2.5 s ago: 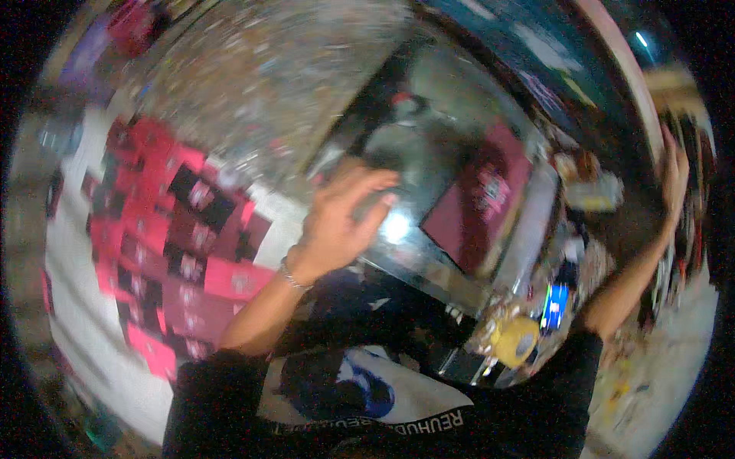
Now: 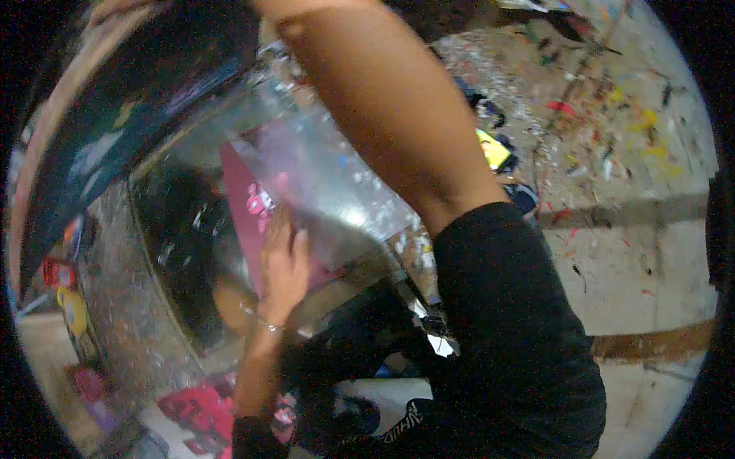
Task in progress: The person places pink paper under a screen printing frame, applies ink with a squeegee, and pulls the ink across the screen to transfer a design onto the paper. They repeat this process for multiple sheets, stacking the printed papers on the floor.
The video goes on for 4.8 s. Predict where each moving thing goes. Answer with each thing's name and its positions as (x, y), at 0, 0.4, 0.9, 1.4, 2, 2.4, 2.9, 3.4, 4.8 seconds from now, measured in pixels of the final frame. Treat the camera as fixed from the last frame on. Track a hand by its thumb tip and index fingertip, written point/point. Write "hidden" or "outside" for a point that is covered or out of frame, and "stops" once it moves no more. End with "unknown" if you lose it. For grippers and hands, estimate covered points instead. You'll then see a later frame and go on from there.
red screen printing frame with blue mesh: hidden (114, 215) (198, 228) (206, 216) (207, 216) (204, 228) (196, 232) (196, 227) (102, 203)
small squeegee: hidden hidden (272, 221) (260, 223) (255, 223) (265, 209) (287, 231) (252, 176) hidden
maroon paper sheet with cartoon print: (266, 209) (302, 280) stops
left hand: (288, 237)/(276, 214) (158, 248)/(85, 245) (255, 303)/(235, 294) (251, 304)/(231, 294) (251, 303)/(231, 294) (257, 304)/(236, 294) (261, 300)/(242, 290) (264, 301)/(243, 291) (278, 238)/(262, 221)

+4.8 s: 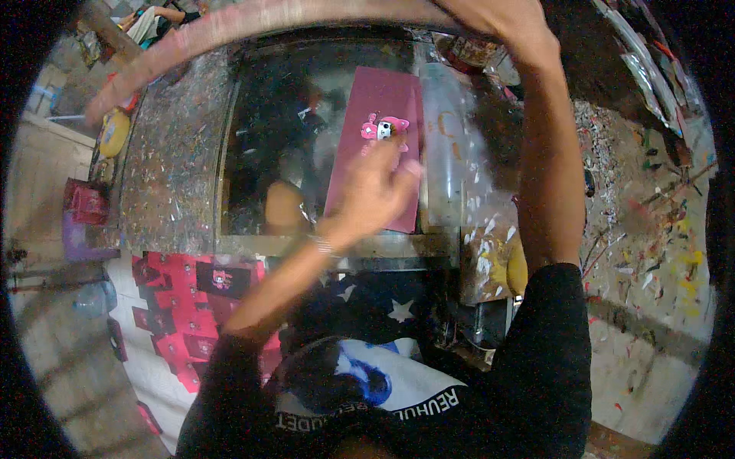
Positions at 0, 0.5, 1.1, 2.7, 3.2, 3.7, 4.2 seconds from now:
red screen printing frame with blue mesh: (287, 21) (304, 22) (304, 17) outside outside outside outside
maroon paper sheet with cartoon print: (377, 143) (383, 148) (388, 137) (245, 326) (239, 313) (205, 313) (233, 302)
left hand: (402, 163)/(396, 142) (388, 226)/(393, 200) (375, 200)/(375, 192) (238, 367)/(239, 365) (260, 329)/(261, 334) (217, 312)/(218, 314) (282, 287)/(287, 286)

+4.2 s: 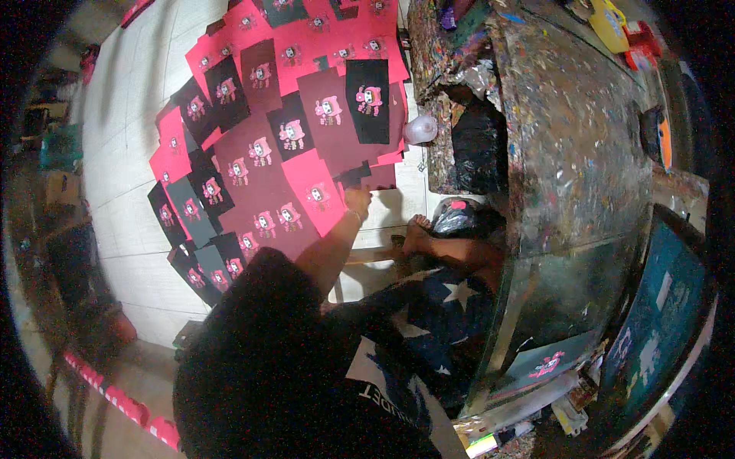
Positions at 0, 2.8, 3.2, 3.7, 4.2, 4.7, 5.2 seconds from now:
red screen printing frame with blue mesh: (655, 316) hidden (623, 403) (581, 326) (584, 321) (588, 312) (586, 312)
small squeegee: hidden hidden hidden (535, 368) (557, 376) (564, 354) (572, 342)
grey paper sheet with cartoon print: (540, 365) (561, 379) (520, 390) stops
curled clear plastic film: (532, 403) (536, 368) (527, 405) stops
left hand: (365, 183)/(366, 188) (536, 381)/(548, 374) (618, 348)/(646, 372) (521, 326)/(539, 329) (519, 333)/(537, 331) (515, 335)/(534, 334) (512, 339)/(535, 335)

